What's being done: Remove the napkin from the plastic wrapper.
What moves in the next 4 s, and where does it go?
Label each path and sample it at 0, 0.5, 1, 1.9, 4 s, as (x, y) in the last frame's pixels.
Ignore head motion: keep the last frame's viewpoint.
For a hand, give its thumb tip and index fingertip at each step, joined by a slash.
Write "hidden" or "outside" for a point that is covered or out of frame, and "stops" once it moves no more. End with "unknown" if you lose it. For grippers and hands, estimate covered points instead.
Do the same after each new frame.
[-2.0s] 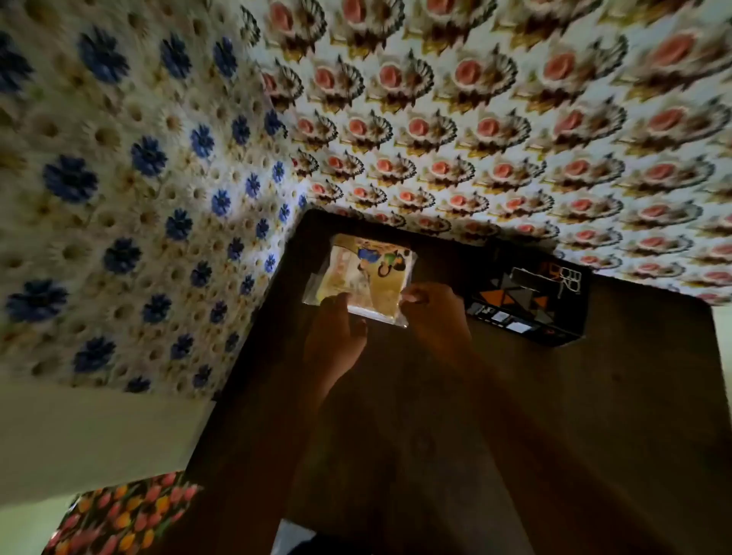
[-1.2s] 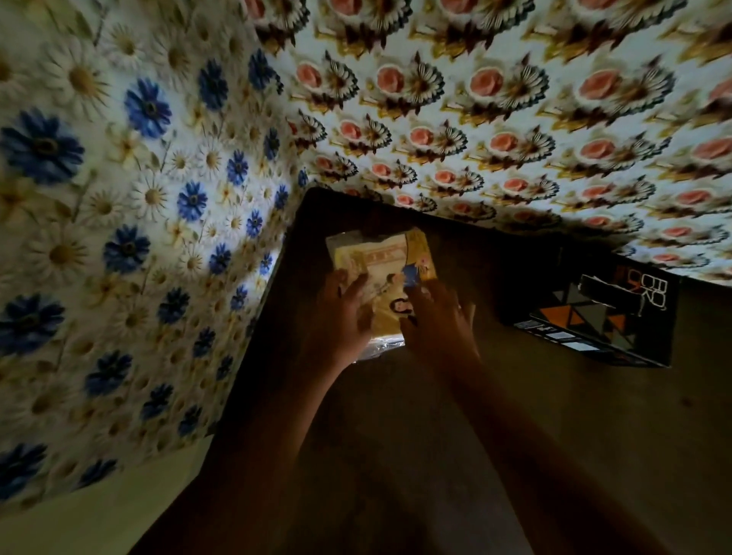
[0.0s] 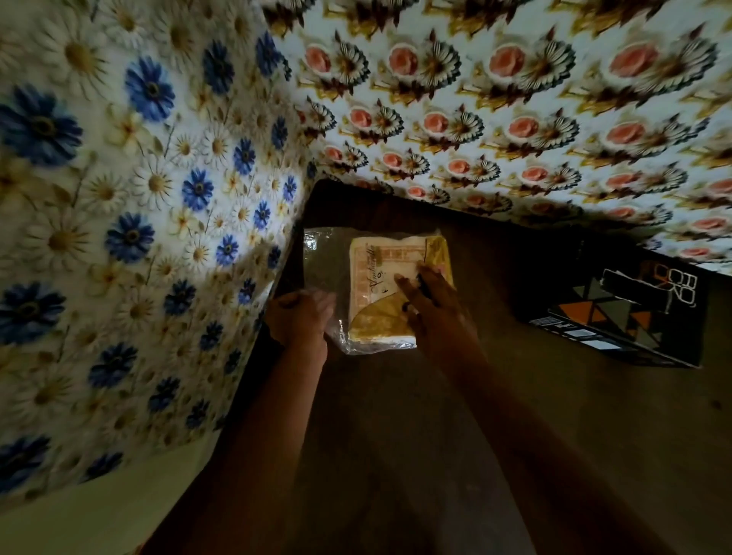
stack of white napkins with orange border: (395, 288) (395, 292) (398, 294) (399, 297) (458, 347)
clear plastic wrapper: (375, 289) (374, 294) (379, 296) (380, 299) (481, 361)
left hand: (312, 299)/(307, 295) (288, 312)/(291, 309) (344, 292)/(314, 292) (345, 300)/(352, 301) (417, 329)/(387, 308)
right hand: (406, 315)/(403, 277) (413, 314)/(405, 282) (416, 314)/(407, 282) (423, 312)/(423, 282) (560, 382)/(581, 359)

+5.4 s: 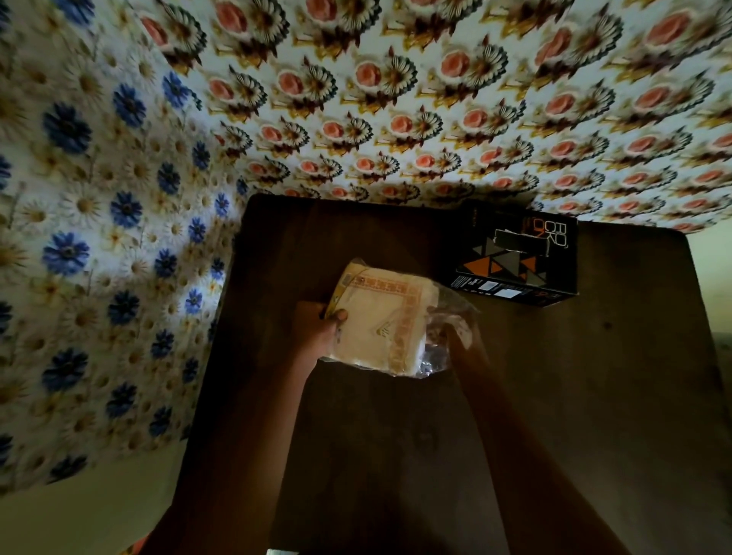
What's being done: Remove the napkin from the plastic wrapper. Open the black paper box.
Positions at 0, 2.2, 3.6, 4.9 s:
stack of white napkins with orange border: (383, 320) (362, 336) (416, 355) (423, 389)
clear plastic wrapper: (398, 322) (346, 340) (288, 313) (294, 315)
left hand: (346, 314)/(343, 320) (277, 311)/(296, 311) (325, 330)/(319, 309) (400, 379)/(379, 355)
right hand: (423, 310)/(423, 313) (388, 359)/(411, 332) (428, 369)/(428, 331) (449, 377)/(461, 372)

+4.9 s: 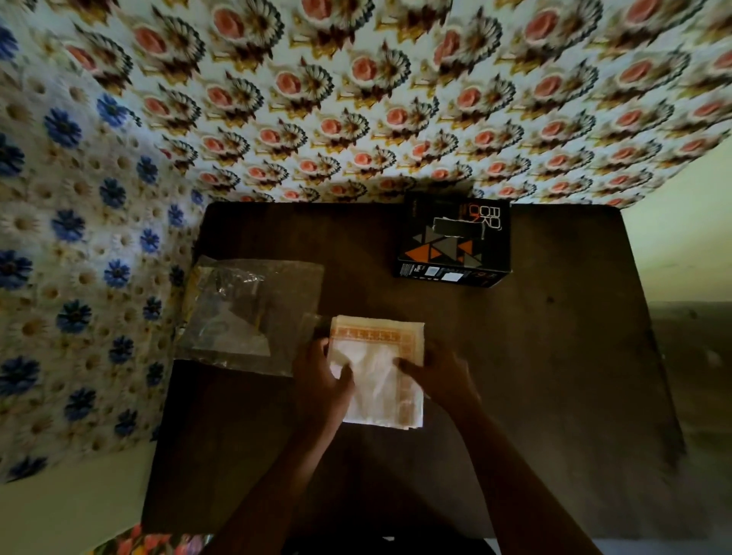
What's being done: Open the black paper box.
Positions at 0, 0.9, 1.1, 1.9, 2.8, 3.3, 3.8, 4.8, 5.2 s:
black paper box with orange triangles: (454, 240) (441, 252) (438, 254) (440, 263) (441, 266) (485, 257) (456, 270) (463, 250) (457, 245)
left hand: (354, 365)/(334, 344) (383, 257)/(385, 250) (373, 261)/(378, 251) (376, 262)/(376, 246) (397, 249)/(390, 251) (473, 255)/(459, 242) (423, 248)/(428, 246) (456, 285)/(410, 215) (437, 275)/(405, 212)
right hand: (397, 359)/(411, 354) (496, 261)/(500, 265) (497, 254)/(498, 253) (488, 265)/(507, 250) (513, 273)/(538, 257) (521, 279)/(558, 264) (491, 289)/(520, 297) (482, 251)/(528, 196) (470, 278)/(509, 217)

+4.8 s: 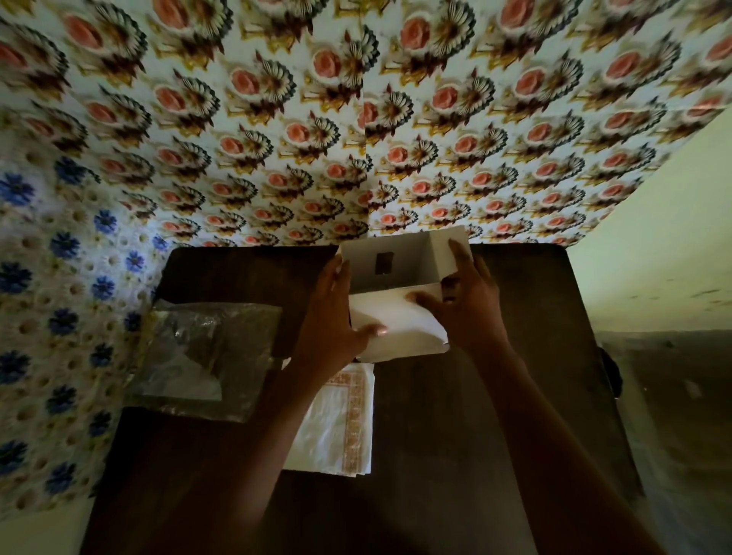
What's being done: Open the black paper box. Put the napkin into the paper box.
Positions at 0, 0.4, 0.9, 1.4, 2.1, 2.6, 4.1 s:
stack of white napkins with orange border: (332, 418) (332, 418) (332, 418) (332, 418) (327, 415) (316, 428) (398, 212)
left hand: (389, 325)/(346, 260) (376, 316)/(343, 257) (370, 308)/(331, 253) (312, 314)/(288, 299) (322, 417)/(298, 410) (307, 443)/(295, 411) (364, 249)/(358, 208)
right hand: (413, 292)/(455, 240) (408, 318)/(443, 259) (409, 309)/(438, 268) (449, 324)/(486, 296) (345, 427)/(361, 410) (320, 449)/(350, 412) (402, 253)/(431, 211)

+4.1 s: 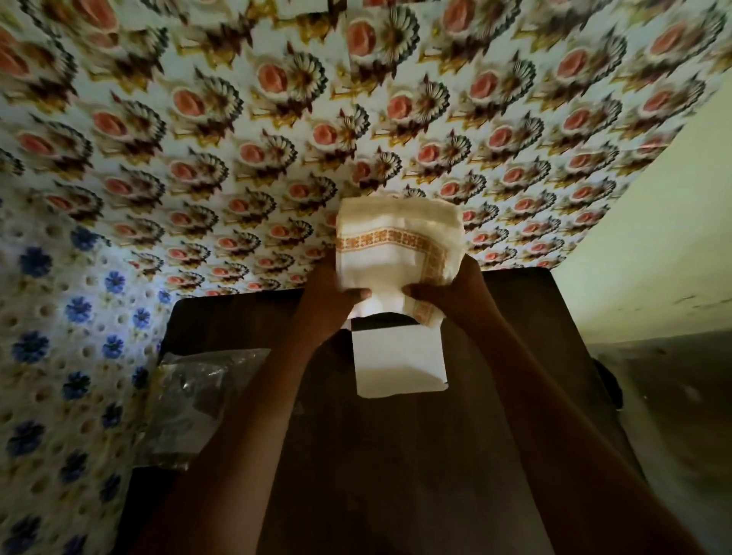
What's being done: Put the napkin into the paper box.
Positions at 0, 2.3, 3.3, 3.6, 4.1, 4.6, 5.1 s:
stack of white napkins with orange border: (398, 257) (398, 296) (395, 301) (395, 302) (393, 311) stops
left hand: (368, 291)/(360, 254) (384, 320)/(377, 283) (381, 321)/(365, 287) (375, 325)/(367, 286) (375, 313)/(379, 309) (374, 294)/(371, 279) (356, 305)/(341, 294)
right hand: (404, 293)/(426, 252) (420, 271)/(419, 269) (416, 328)/(416, 286) (414, 322)/(413, 284) (414, 327)/(401, 310) (412, 312)/(408, 300) (447, 313)/(460, 301)

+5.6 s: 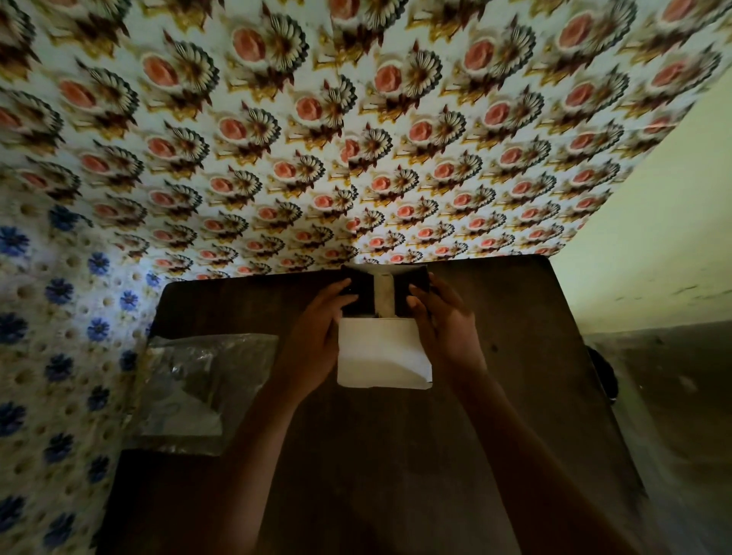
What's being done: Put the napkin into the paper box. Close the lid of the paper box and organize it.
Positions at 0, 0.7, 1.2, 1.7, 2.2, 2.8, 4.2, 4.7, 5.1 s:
stack of white napkins with orange border: (384, 295) hidden hidden hidden hidden hidden hidden (368, 301) (367, 297)
black paper box with orange triangles: (384, 319) (384, 303) (385, 302) (385, 305) (384, 304) (383, 306) (370, 310) (363, 304) (359, 303)
left hand: (343, 316)/(354, 293) (346, 302)/(341, 286) (357, 289)/(337, 243) (359, 275)/(347, 259) (359, 280)/(353, 262) (344, 277)/(343, 275) (339, 350)/(313, 317) (340, 346)/(312, 311) (338, 342)/(311, 306)
right hand: (412, 302)/(412, 286) (416, 319)/(416, 283) (407, 293)/(422, 257) (411, 284)/(419, 268) (410, 282)/(420, 259) (396, 323)/(420, 266) (415, 315)/(418, 309) (412, 336)/(416, 325) (412, 337)/(419, 317)

